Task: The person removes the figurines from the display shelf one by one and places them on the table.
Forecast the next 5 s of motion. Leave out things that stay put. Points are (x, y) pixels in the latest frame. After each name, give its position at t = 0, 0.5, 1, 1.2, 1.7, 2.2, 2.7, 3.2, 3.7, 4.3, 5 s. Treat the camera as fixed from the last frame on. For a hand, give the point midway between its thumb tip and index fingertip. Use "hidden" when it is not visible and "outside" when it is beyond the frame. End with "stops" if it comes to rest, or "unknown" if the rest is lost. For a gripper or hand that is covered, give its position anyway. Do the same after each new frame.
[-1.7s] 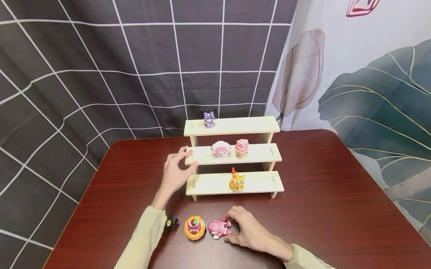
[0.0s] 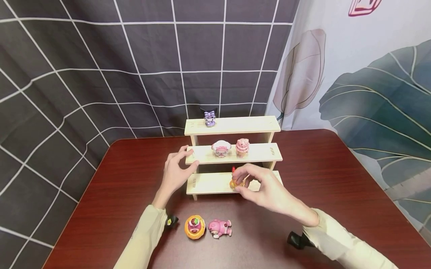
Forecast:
right hand: (237, 184) (239, 157) (238, 137) (237, 131) (233, 121) (226, 115) (222, 113) (217, 113) (213, 114) stops

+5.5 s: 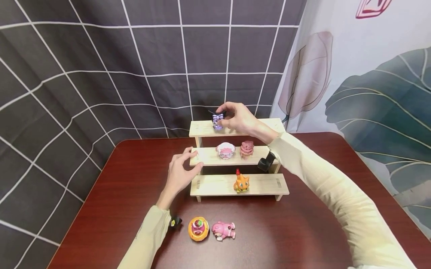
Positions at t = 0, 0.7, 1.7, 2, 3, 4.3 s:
black and purple Kuromi figurine: (218, 120) (221, 127) (228, 142) (230, 147) (243, 170) (248, 203)
right hand: (221, 118) (224, 126) (232, 141) (234, 147) (246, 169) (250, 204)

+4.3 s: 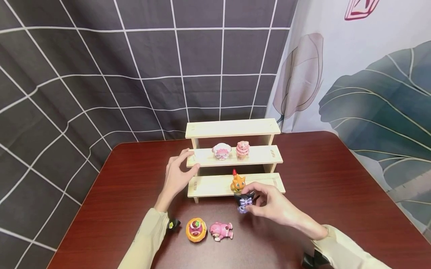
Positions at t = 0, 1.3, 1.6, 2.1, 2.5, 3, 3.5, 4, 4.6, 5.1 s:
black and purple Kuromi figurine: (244, 203) (245, 219) (243, 222) (243, 225) stops
right hand: (246, 203) (247, 220) (246, 225) (245, 228) (245, 230) (245, 230) (251, 226) (262, 188) (261, 166) (257, 157)

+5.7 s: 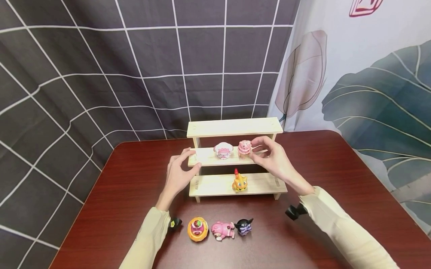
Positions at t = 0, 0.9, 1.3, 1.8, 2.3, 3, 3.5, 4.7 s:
small pink cupcake-like figurine: (244, 149) (244, 148) (245, 148) (247, 150) (248, 153) (253, 161) (256, 168) (261, 190)
right hand: (254, 151) (248, 148) (247, 148) (249, 150) (251, 152) (256, 160) (260, 169) (264, 191)

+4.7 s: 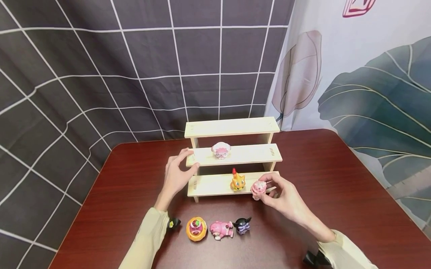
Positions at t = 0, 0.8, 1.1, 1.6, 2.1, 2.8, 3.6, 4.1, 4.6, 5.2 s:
small pink cupcake-like figurine: (259, 189) (259, 203) (258, 209) (257, 215) (257, 219) stops
right hand: (262, 190) (262, 205) (262, 211) (261, 218) (260, 221) (260, 223) (265, 184) (254, 164) (247, 157) (238, 152)

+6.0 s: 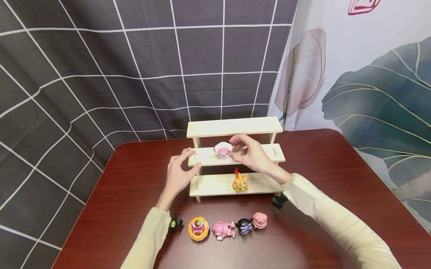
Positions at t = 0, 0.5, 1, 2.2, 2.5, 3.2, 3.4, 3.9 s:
white and pink bonnet figurine: (224, 150) (223, 150) (223, 150) (227, 151) (230, 151) (240, 156) (243, 157) (250, 162)
right hand: (233, 149) (229, 149) (226, 149) (229, 149) (232, 150) (241, 155) (245, 157) (253, 161)

